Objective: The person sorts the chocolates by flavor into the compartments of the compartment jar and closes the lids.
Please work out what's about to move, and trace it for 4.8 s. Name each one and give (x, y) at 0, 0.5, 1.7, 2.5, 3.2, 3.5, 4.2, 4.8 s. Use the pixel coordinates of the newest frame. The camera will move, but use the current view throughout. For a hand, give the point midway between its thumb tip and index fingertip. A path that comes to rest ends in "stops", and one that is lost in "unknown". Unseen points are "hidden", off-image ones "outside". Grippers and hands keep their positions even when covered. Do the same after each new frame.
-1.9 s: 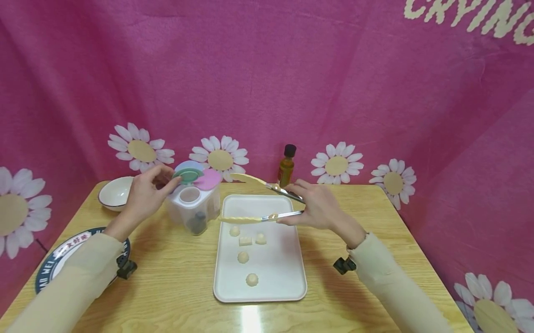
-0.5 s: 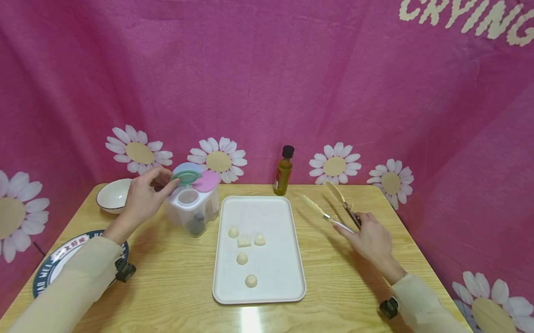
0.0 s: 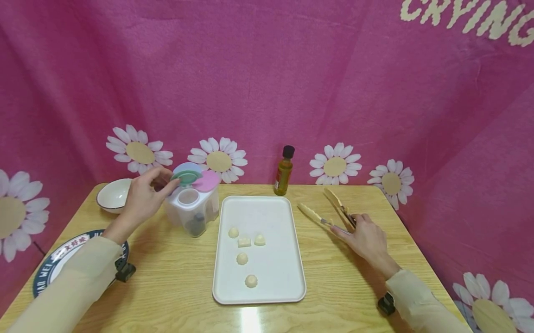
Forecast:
left hand: (185, 179) (185, 179) (185, 181) (186, 185) (188, 197) (189, 202) (189, 206) (190, 208)
right hand: (342, 222) (342, 231) (258, 193) (206, 183) (203, 195) (203, 199) (201, 203) (205, 203)

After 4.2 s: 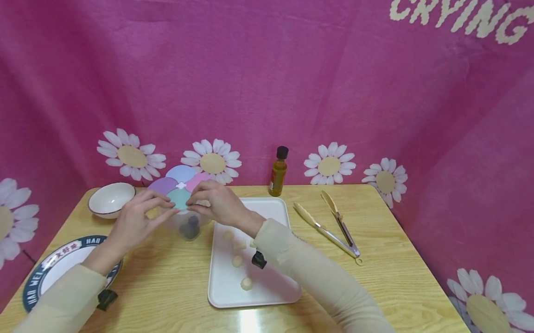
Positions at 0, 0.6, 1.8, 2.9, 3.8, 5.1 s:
left hand: (182, 209) (184, 212) (179, 207) (167, 203) (172, 214) (171, 209)

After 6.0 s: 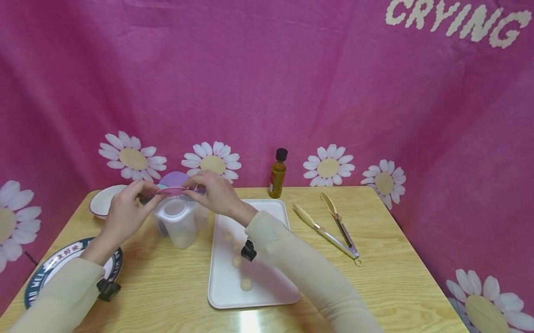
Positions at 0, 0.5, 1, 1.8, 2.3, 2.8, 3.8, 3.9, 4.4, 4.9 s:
yellow-tipped metal tongs: (330, 224) (330, 224) (330, 224) (330, 224) (327, 222) (327, 223) (327, 220) (324, 222) (306, 239) (293, 247)
right hand: (191, 191) (193, 187) (229, 194) (321, 213) (336, 223) (333, 228) (336, 223) (335, 224) (318, 239) (306, 246)

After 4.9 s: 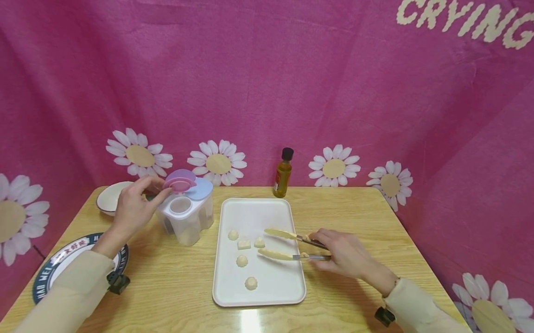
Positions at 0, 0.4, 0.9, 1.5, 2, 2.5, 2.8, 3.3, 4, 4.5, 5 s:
yellow-tipped metal tongs: (300, 247) (296, 247) (294, 248) (287, 229) (250, 210) (224, 202) (219, 202) (229, 206) (272, 212) (293, 236) (295, 272)
round white chocolate: (259, 242) (259, 242) (259, 242) (247, 220) (205, 204) (184, 199) (179, 200) (182, 215) (186, 237) stops
right hand: (311, 246) (306, 247) (305, 247) (299, 231) (265, 213) (240, 203) (236, 203) (248, 207) (288, 214) (308, 237) (312, 268)

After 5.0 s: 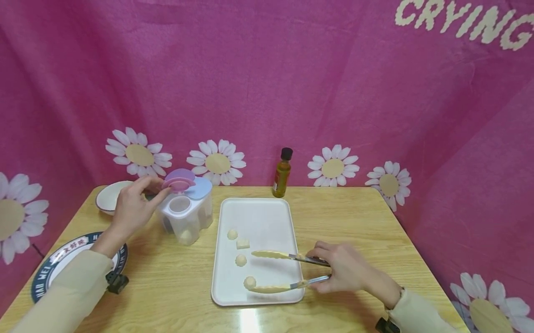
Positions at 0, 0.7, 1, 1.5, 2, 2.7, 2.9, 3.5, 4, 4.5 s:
yellow-tipped metal tongs: (294, 271) (289, 281) (288, 280) (282, 251) (259, 226) (223, 203) (219, 202) (226, 205) (256, 218) (275, 245)
round white chocolate: (249, 282) (249, 282) (249, 281) (244, 245) (215, 223) (183, 199) (179, 198) hidden hidden hidden
right hand: (310, 267) (304, 278) (303, 277) (299, 252) (278, 229) (244, 206) (240, 205) (248, 207) (275, 220) (292, 243)

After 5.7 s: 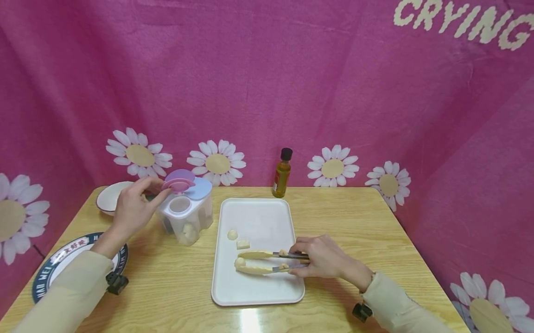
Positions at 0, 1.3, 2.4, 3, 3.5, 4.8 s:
yellow-tipped metal tongs: (275, 262) (254, 208) (221, 201) (252, 210) (274, 232) (277, 246)
round white chocolate: (239, 263) (212, 203) (182, 226) hidden hidden hidden
right hand: (292, 260) (272, 212) (243, 204) (271, 212) (291, 232) (291, 245)

